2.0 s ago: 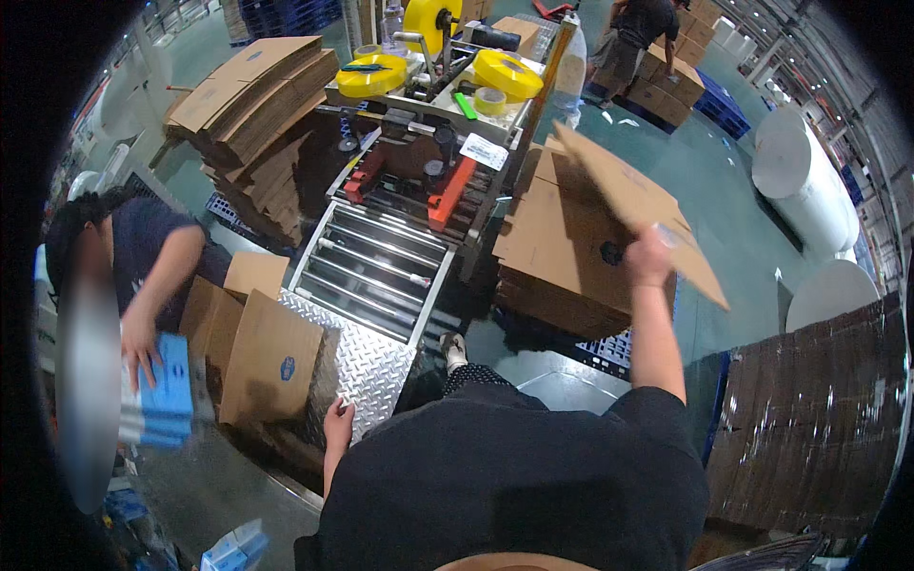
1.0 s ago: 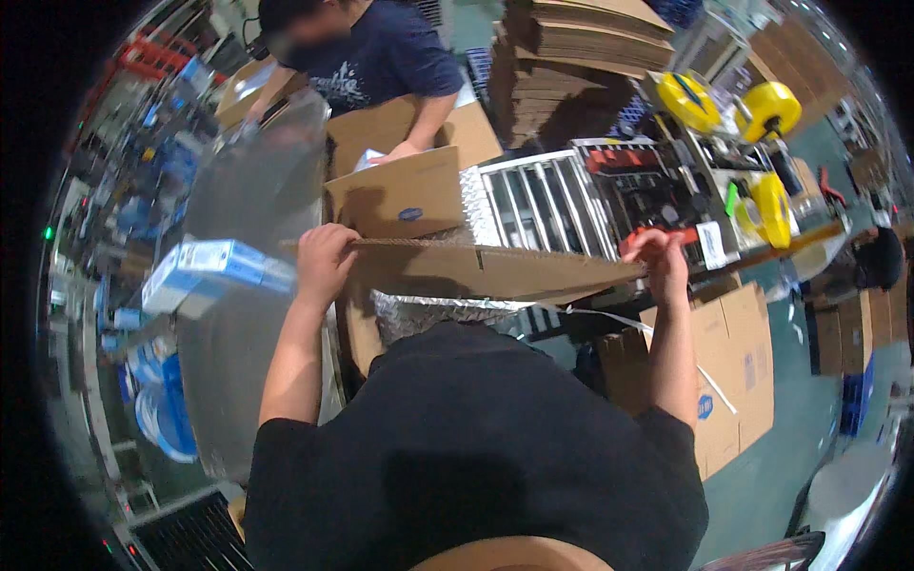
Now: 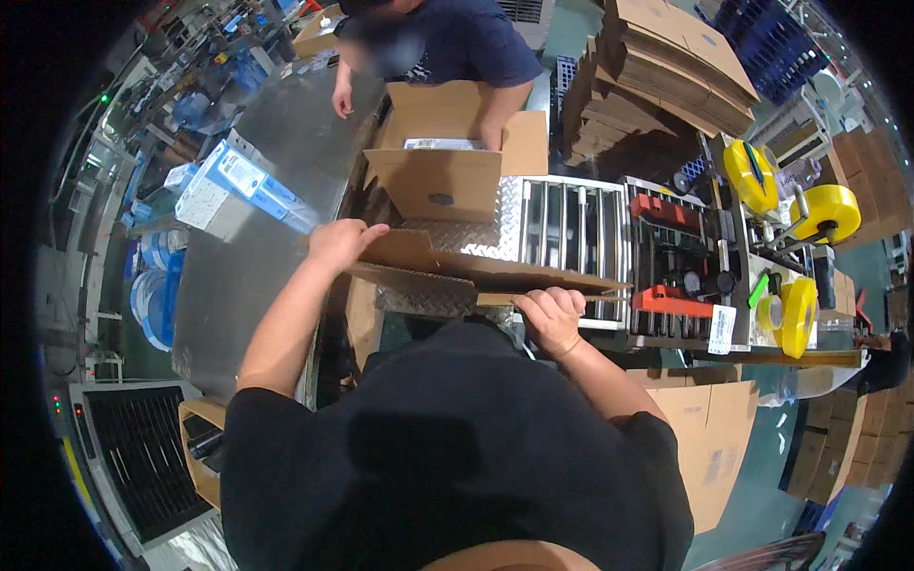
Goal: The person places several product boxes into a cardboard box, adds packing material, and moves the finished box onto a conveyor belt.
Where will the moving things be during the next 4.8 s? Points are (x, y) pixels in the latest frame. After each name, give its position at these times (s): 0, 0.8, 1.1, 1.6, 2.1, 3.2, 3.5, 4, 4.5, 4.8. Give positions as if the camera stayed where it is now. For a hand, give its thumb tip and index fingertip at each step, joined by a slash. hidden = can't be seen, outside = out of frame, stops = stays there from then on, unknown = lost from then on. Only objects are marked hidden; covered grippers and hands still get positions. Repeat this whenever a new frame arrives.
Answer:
brown cardboard box: (464, 274) (486, 270) (480, 290) (467, 250) (414, 256) (443, 241) (427, 242) (439, 243) stops
blue and white tissue pack: hidden hidden hidden hidden (217, 208) (217, 208) (218, 201) (278, 176) (292, 170) (289, 161)
blue and white tissue pack: hidden hidden hidden hidden (157, 191) (157, 191) (157, 191) (157, 191) (187, 183) (211, 184)
blue and white tissue pack: hidden hidden hidden hidden hidden (121, 205) (121, 205) (121, 205) (121, 205) (149, 188)
left hand: (384, 231)/(359, 244) (448, 322)/(459, 281) (430, 300)/(431, 269) (347, 238)/(373, 244) (345, 241)/(327, 215) (359, 241)/(352, 242) (246, 231)/(224, 215) (269, 163)/(262, 154) (259, 159)/(257, 160) (237, 138)/(230, 136)
right hand: (524, 305)/(519, 299) (546, 233)/(553, 209) (565, 270)/(570, 251) (571, 282)/(574, 252) (469, 270)/(500, 231) (433, 305)/(435, 297) (383, 281)/(390, 274) (296, 193)/(298, 167) (299, 199)/(299, 178) (291, 209)/(293, 184)

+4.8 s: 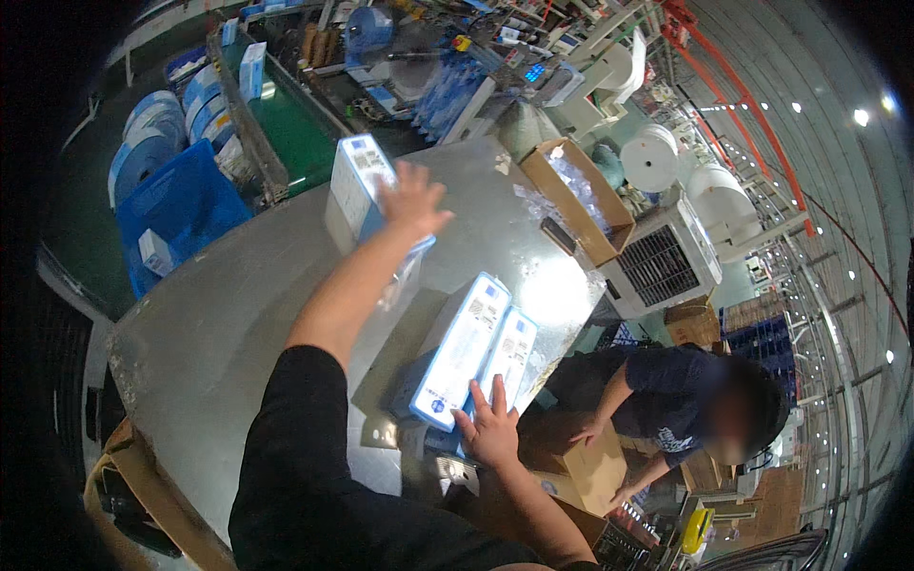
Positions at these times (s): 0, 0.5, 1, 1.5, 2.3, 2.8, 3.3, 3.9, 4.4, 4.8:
blue and white tissue pack: (503, 371) (490, 383) (431, 474) (677, 465) (512, 477) (521, 492) hidden hidden hidden hidden
blue and white tissue pack: (457, 350) (447, 391) (383, 486) (637, 512) (491, 493) (498, 503) hidden hidden hidden hidden
blue and white tissue pack: (371, 200) (396, 390) (329, 497) outside (473, 513) (483, 520) hidden hidden hidden hidden
blue and white tissue pack: (253, 69) (253, 69) (253, 69) (253, 69) (253, 69) (253, 69) (253, 69) (489, 340) (487, 421) (472, 495)
blue and white tissue pack: hidden hidden hidden (430, 280) (430, 280) (430, 280) (370, 186) (432, 343) (439, 410) (422, 489)
blue and white tissue pack: hidden hidden hidden hidden hidden (290, 102) (290, 102) (290, 102) (387, 415) (377, 499)
left hand: (447, 217)/(435, 192) (421, 416)/(417, 394) (317, 467)/(314, 444) outside/(527, 535) (384, 562)/(368, 548) (344, 530)/(325, 513) (410, 217)/(403, 198) (442, 269)/(433, 245) (408, 451)/(403, 428) (365, 458)/(359, 444)
right hand: (457, 415)/(476, 386) (440, 444)/(456, 406) (429, 496)/(410, 479) (622, 545)/(629, 507) (488, 529)/(498, 486) (486, 493)/(477, 492) (427, 481)/(433, 463) (439, 395)/(459, 363) (445, 482)/(466, 443) (466, 485)/(441, 471)

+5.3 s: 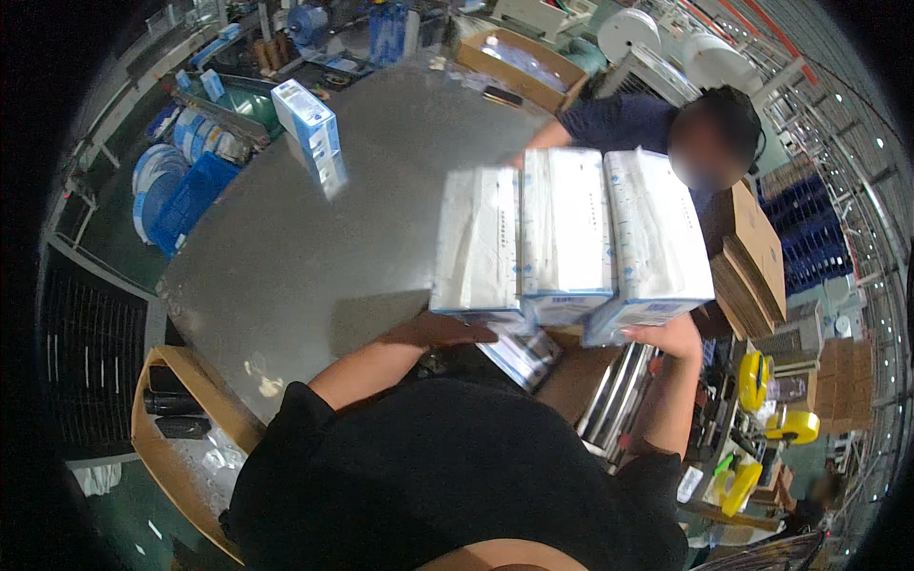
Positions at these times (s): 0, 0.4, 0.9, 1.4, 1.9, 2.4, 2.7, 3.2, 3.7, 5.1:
brown cardboard box: (550, 368) (550, 368) (550, 368) (550, 368) (550, 368) (550, 368) (550, 368) (516, 362) (502, 368) (589, 367)
blue and white tissue pack: (657, 236) (549, 317) (540, 334) (540, 334) (540, 334) (540, 334) (540, 334) (540, 334) hidden hidden
blue and white tissue pack: (567, 236) (522, 342) (524, 358) (524, 358) (524, 358) (524, 358) (524, 358) (524, 358) hidden hidden
blue and white tissue pack: (478, 246) (507, 372) (499, 377) (499, 377) (499, 377) (499, 377) (499, 377) (499, 377) hidden hidden
small white paper slip: hidden hidden hidden (219, 451) (206, 428) (487, 367) hidden hidden hidden hidden
left hand: (488, 333)/(498, 279) (427, 370)/(415, 351) (223, 416)/(212, 418) (252, 452)/(254, 463) (201, 452)/(202, 448) (434, 385)/(437, 393) (434, 379)/(432, 380) (464, 404)/(494, 371) (458, 368)/(453, 330) (577, 394)/(588, 345)
right hand: (624, 336)/(626, 290) (542, 381)/(540, 333) (502, 380)/(512, 360) (513, 386)/(513, 378) (491, 378)/(499, 365) (484, 363)/(487, 364) (537, 351)/(542, 358) (557, 379)/(568, 377) (522, 410)/(542, 388) (598, 422)/(597, 421)

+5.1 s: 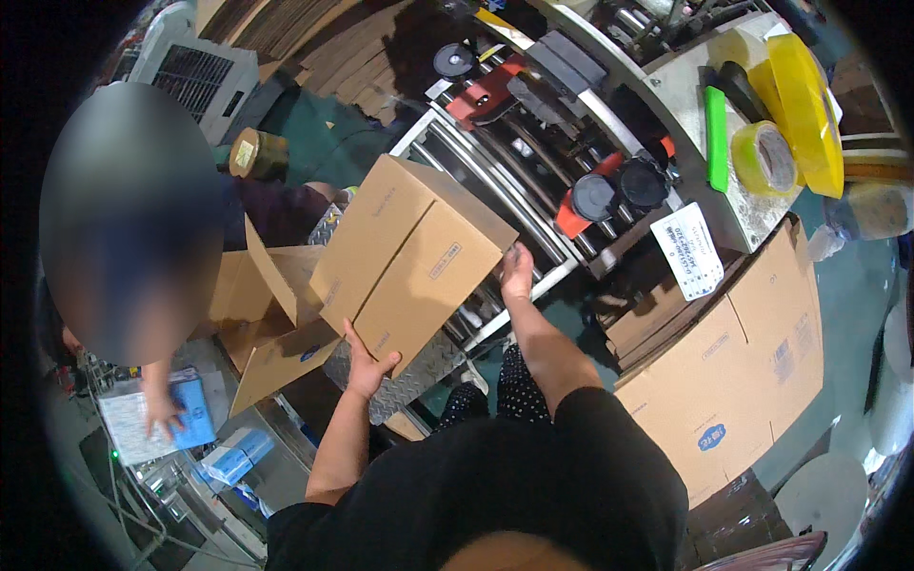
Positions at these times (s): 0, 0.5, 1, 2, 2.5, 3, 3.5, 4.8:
brown cardboard box: (407, 264) (434, 232) (494, 154) (593, 101) hidden hidden hidden hidden
brown cardboard box: (735, 371) (735, 371) (735, 371) (735, 371) (735, 371) (735, 371) (724, 399) (717, 492)
white plastic strap: hidden hidden hidden (543, 333) (519, 368) (519, 368) (519, 368) hidden
left hand: (401, 355)/(343, 319) (434, 325)/(376, 292) (499, 233)/(438, 184) (423, 444)/(420, 435) (397, 437)/(391, 427) (403, 467)/(404, 459) (464, 501)/(459, 493) (332, 456)/(320, 444)
right hand: (507, 250)/(512, 240) (422, 268)/(414, 222) (512, 216)/(528, 182) (549, 389)/(560, 386) (595, 530)/(600, 528) (631, 446)/(646, 436) (601, 396)/(597, 363) outside

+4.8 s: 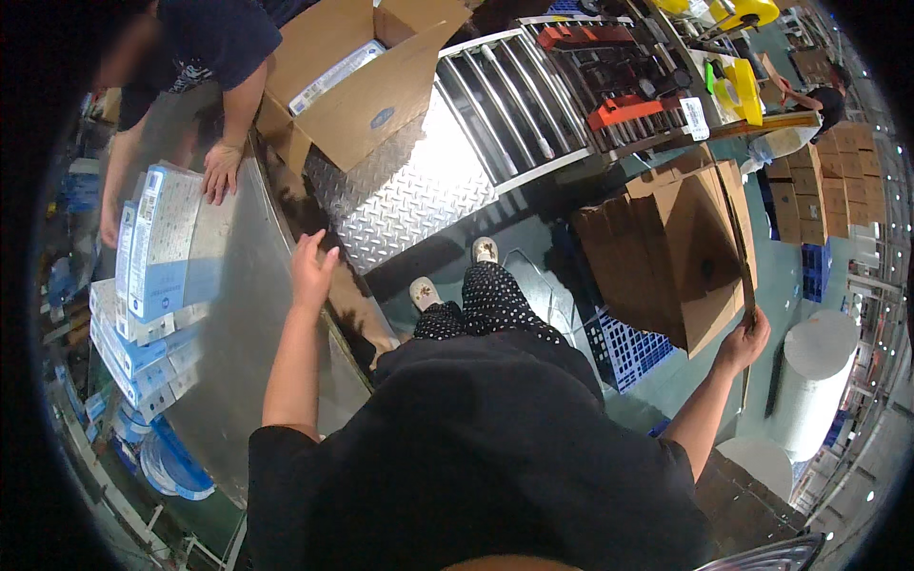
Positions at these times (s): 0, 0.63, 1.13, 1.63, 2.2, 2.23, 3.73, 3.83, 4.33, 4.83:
brown cardboard box: (740, 264) (725, 196) (483, 168) (433, 158) (413, 150) (413, 136) (450, 143) (432, 138) (384, 191) (395, 185)
blue and white tissue pack: hidden hidden hidden hidden hidden hidden (84, 391) (84, 391) (84, 391) (108, 372)
left hand: (332, 252)/(319, 233) (364, 296)/(326, 256) (345, 192)/(333, 188) (369, 167)/(359, 173) (279, 246)/(261, 263) (290, 237)/(276, 253) (323, 206)/(342, 206) (315, 215)/(329, 219) (306, 243)/(295, 243) (149, 350)/(151, 363)
right hand: (748, 312)/(753, 307) (824, 245)/(841, 257) (700, 112)/(664, 125) (536, 116)/(513, 97) (517, 141)/(525, 133) (525, 141)/(536, 131) (545, 123)/(514, 89) (519, 183)/(456, 143) (483, 250)/(465, 240) (426, 225)/(426, 219)

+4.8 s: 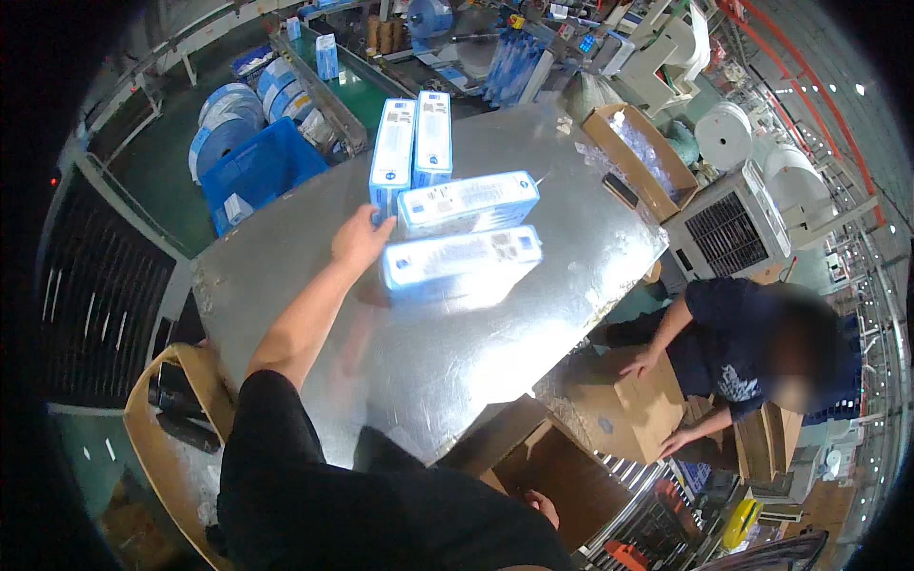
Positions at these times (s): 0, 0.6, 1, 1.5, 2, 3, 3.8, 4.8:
blue and white tissue pack: (461, 264) (461, 264) (486, 322) (505, 328) (444, 404) (573, 467) (545, 443) hidden
blue and white tissue pack: (468, 203) (468, 203) (468, 277) (465, 312) (394, 396) (543, 480) (529, 452) hidden
blue and white tissue pack: (433, 137) (452, 138) (419, 275) (415, 287) (344, 392) (511, 489) (512, 459) hidden
blue and white tissue pack: (391, 154) (417, 200) (417, 200) (417, 200) (417, 200) (417, 200) (417, 200) (519, 302)
blue and white tissue pack: (326, 56) (326, 56) (326, 56) (326, 56) (326, 56) (326, 56) (326, 56) (398, 250)
blue and white tissue pack: hidden hidden hidden (381, 88) (381, 88) (381, 88) (381, 88) (464, 261)
left hand: (395, 217)/(374, 208) (456, 188)/(454, 151) (402, 352)/(416, 289) (413, 301)/(404, 273) (341, 384)/(346, 383) (443, 441)/(430, 412) (336, 284)/(320, 274) (417, 316)/(409, 252)
right hand: (535, 501)/(533, 493) (546, 417)/(542, 413) (483, 380)/(498, 366) (518, 313)/(532, 319) (441, 409)/(446, 389) (575, 473)/(589, 449) (540, 440)/(560, 423) (504, 348)/(511, 341)

